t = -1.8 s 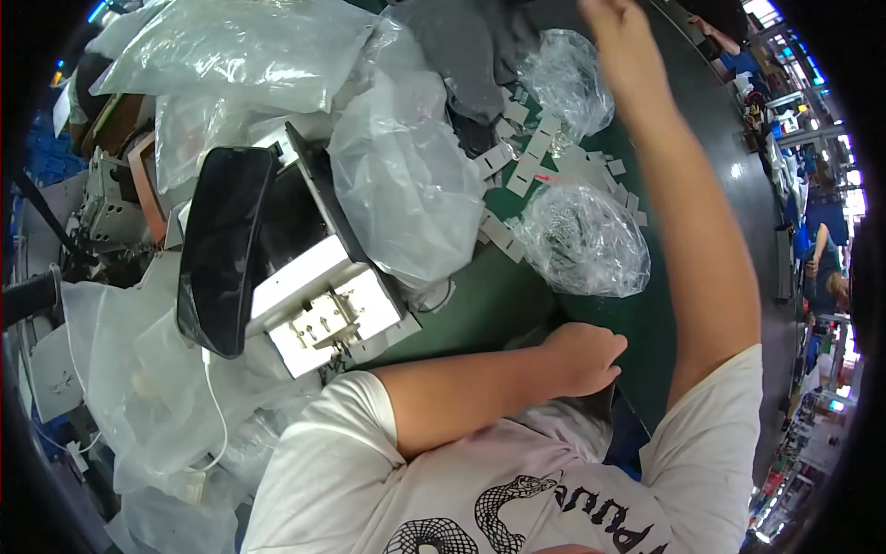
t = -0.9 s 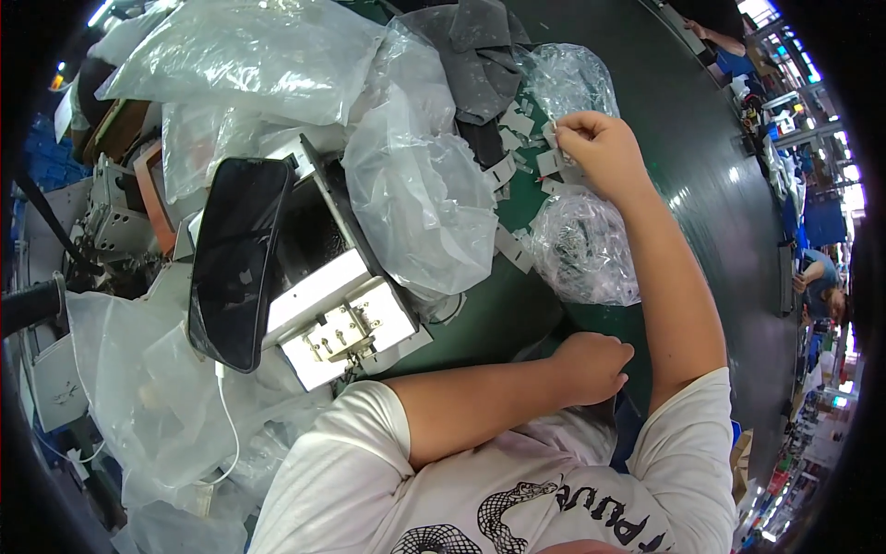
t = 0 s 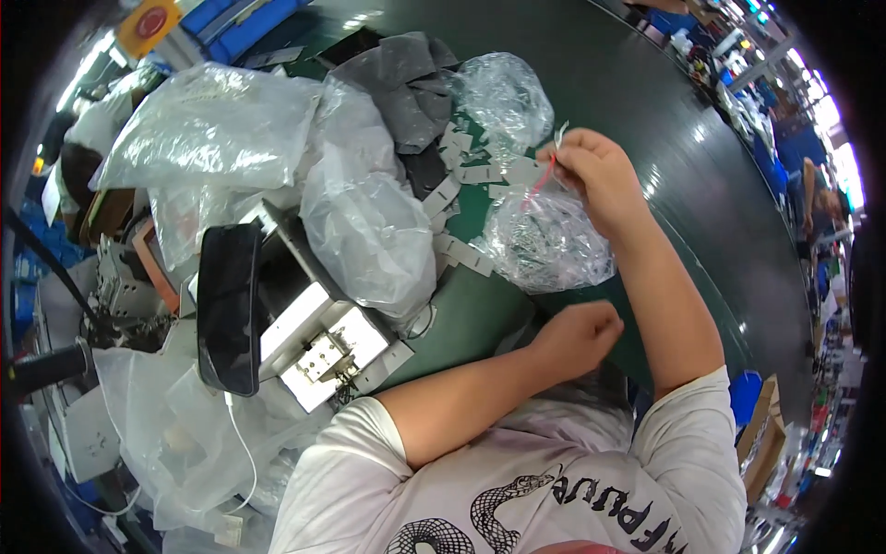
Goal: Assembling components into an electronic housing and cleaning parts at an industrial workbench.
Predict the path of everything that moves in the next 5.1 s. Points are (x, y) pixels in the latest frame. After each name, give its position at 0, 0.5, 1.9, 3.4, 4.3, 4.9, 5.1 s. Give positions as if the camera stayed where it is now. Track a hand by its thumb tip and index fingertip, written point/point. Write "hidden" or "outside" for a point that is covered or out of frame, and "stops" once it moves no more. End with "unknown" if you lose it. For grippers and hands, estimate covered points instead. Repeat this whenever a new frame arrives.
short red wire with metal terminal: (545, 175) (614, 311) (598, 347) (614, 309) (604, 312) (603, 319) (597, 318)
short white wire: (559, 137) (624, 296) (620, 314) (658, 271) hidden hidden hidden
left hand: (617, 338)/(610, 335) (607, 312)/(611, 315) (608, 318)/(607, 332) (601, 309)/(602, 315) (589, 292)/(589, 289) (592, 307)/(593, 302) (595, 317)/(597, 305)
right hand: (561, 152)/(553, 155) (621, 310)/(619, 307) (623, 323)/(612, 327) (655, 271)/(652, 271) (614, 324)/(618, 310) (601, 337)/(608, 327) (605, 331)/(610, 324)

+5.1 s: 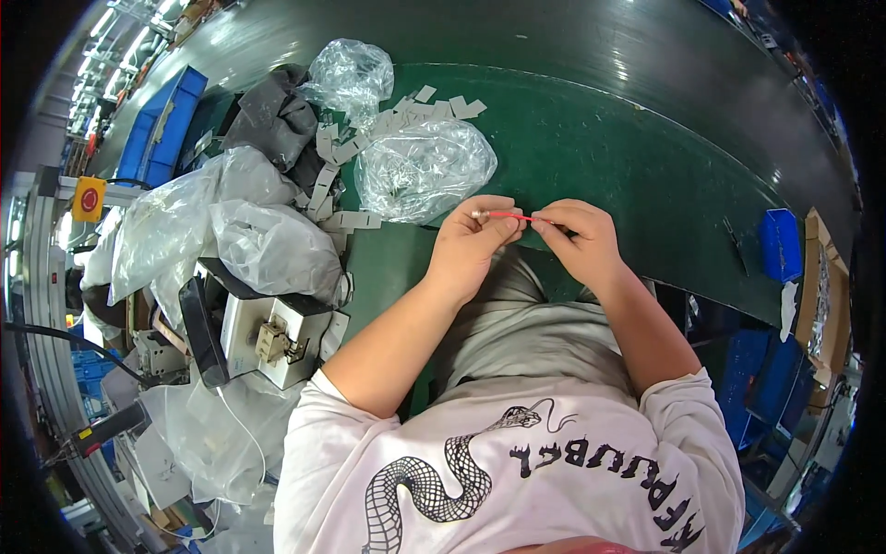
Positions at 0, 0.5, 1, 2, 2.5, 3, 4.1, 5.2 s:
short red wire with metal terminal: (509, 216) (515, 217) (525, 226) (507, 215) (505, 215) (507, 222) hidden hidden
left hand: (509, 216)/(510, 203) (506, 212)/(512, 214) (511, 218)/(515, 226) (500, 219)/(501, 218) (498, 219)/(503, 217) (511, 224)/(516, 219) (478, 225)/(480, 225) (493, 226)/(496, 227)
right hand: (537, 226)/(536, 216) (535, 226)/(537, 218) (537, 237)/(538, 229) (522, 226)/(520, 217) (519, 228)/(517, 223) (527, 217)/(522, 218) (508, 238)/(504, 230) (517, 237)/(515, 228)

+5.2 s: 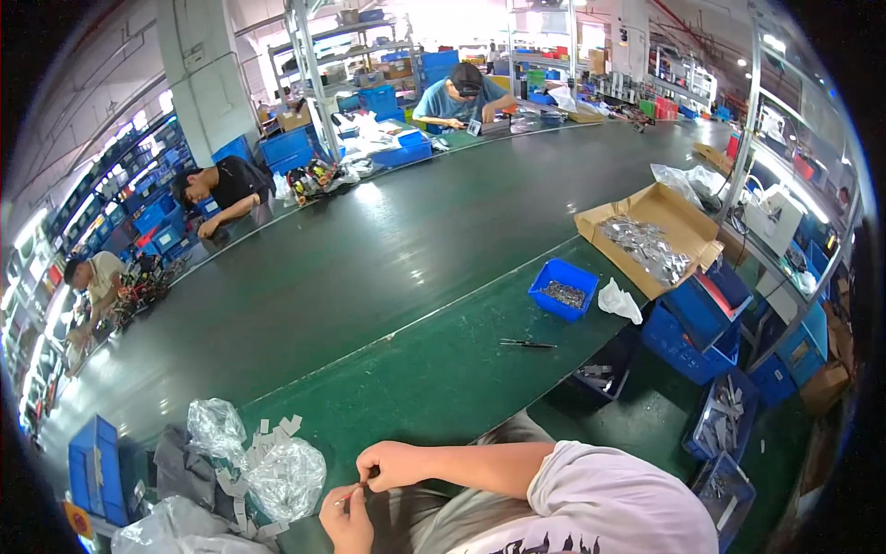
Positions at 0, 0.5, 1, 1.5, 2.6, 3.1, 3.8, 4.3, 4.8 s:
short red wire with metal terminal: hidden hidden hidden hidden (380, 492) (383, 499) (403, 465) (433, 480) hidden
left hand: (355, 490)/(358, 489) (352, 488)/(352, 488) (352, 491)/(351, 488) (320, 480)/(324, 481) (363, 497)/(366, 502) (397, 496)/(401, 499) (414, 492)/(416, 492) (425, 491)/(428, 496) (385, 515)/(381, 540)
right hand: (374, 486)/(370, 482) (369, 489)/(368, 484) (362, 484)/(358, 482) (347, 477)/(346, 474) (350, 420)/(352, 403) (409, 504)/(405, 499) (417, 477)/(413, 473) (420, 463)/(424, 458) (491, 370)/(492, 370)

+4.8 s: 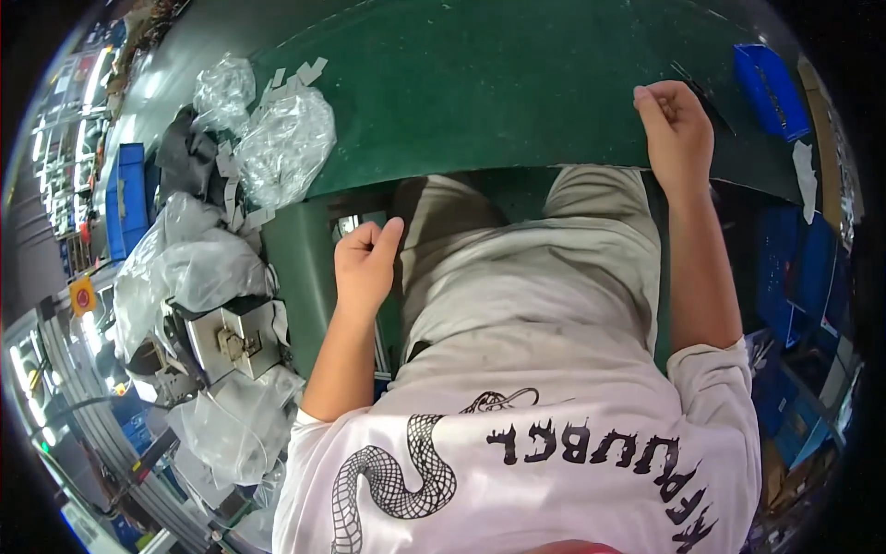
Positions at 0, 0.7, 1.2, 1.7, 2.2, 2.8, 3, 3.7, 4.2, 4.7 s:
left hand: (400, 223)/(382, 259) (352, 178)/(360, 200) (379, 175)/(376, 193) (379, 166)/(379, 183) (402, 181)/(399, 195) (409, 63)/(409, 66) (420, 73)/(416, 75) (422, 78)/(420, 76) (414, 72)/(416, 74) (411, 72)/(414, 77)
right hand: (642, 92)/(644, 93) (624, 125)/(631, 131) (769, 92)/(775, 93) (770, 87)/(772, 90) (765, 63)/(769, 65) (426, 74)/(435, 71) (432, 85)/(441, 81) (435, 84)/(437, 80) (423, 77)/(425, 73) (422, 72)/(431, 68)

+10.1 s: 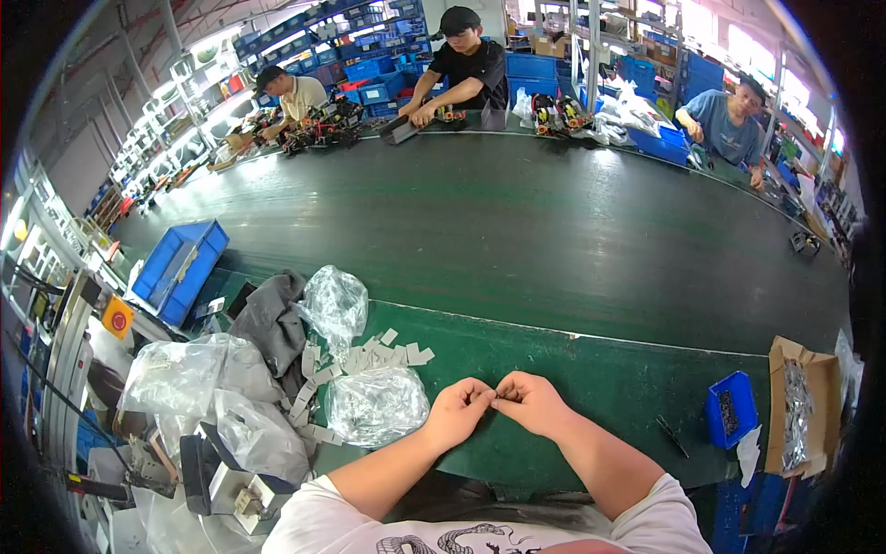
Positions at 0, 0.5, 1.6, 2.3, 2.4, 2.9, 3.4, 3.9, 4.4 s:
left hand: (491, 394)/(490, 398) (491, 394)/(489, 398) (490, 393)/(489, 396) (491, 393)/(492, 396) (491, 394)/(491, 397) (478, 393)/(478, 396) (463, 382)/(463, 385) (480, 379)/(480, 378) (485, 378)/(484, 376)
right hand: (492, 403)/(498, 398) (491, 403)/(499, 399) (493, 402)/(498, 402) (494, 403)/(496, 401) (494, 404)/(496, 401) (487, 401)/(489, 397) (476, 394)/(475, 390) (486, 389)/(488, 385) (488, 385)/(490, 385)

